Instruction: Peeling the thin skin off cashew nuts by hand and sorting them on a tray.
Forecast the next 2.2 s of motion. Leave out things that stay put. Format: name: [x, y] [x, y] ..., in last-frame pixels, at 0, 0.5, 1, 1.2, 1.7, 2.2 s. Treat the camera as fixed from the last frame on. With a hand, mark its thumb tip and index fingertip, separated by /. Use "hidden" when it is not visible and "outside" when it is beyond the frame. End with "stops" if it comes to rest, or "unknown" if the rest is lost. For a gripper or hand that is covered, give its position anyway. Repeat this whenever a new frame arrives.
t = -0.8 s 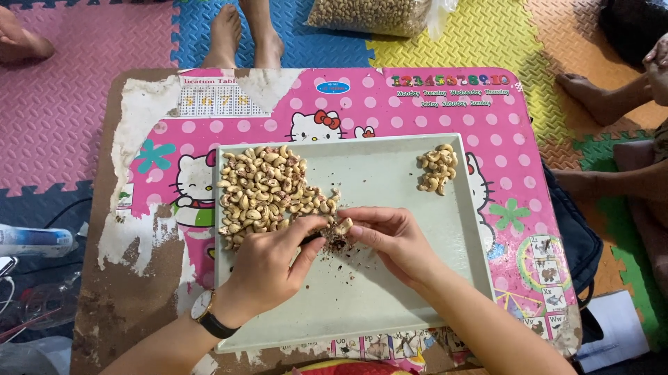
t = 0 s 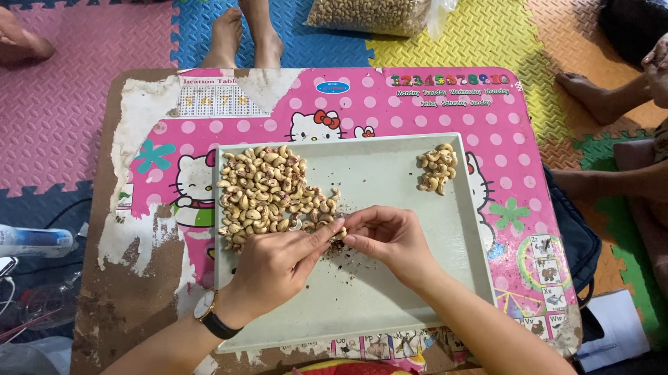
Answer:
cashew nut: [340, 233] [342, 232] [386, 208] [403, 200] [445, 178] hidden
small dark-handled peeling knife: hidden hidden [307, 259] [309, 262] [321, 276] [320, 277]
left hand: [319, 245]/[341, 220] [316, 241]/[339, 217] [321, 256]/[310, 258] [318, 259]/[316, 259] [329, 274]/[325, 273] [328, 269]/[323, 268]
right hand: [349, 243]/[347, 228] [350, 244]/[348, 224] [382, 249]/[375, 237] [407, 242]/[400, 229] [448, 186]/[445, 172] [365, 194]/[354, 185]

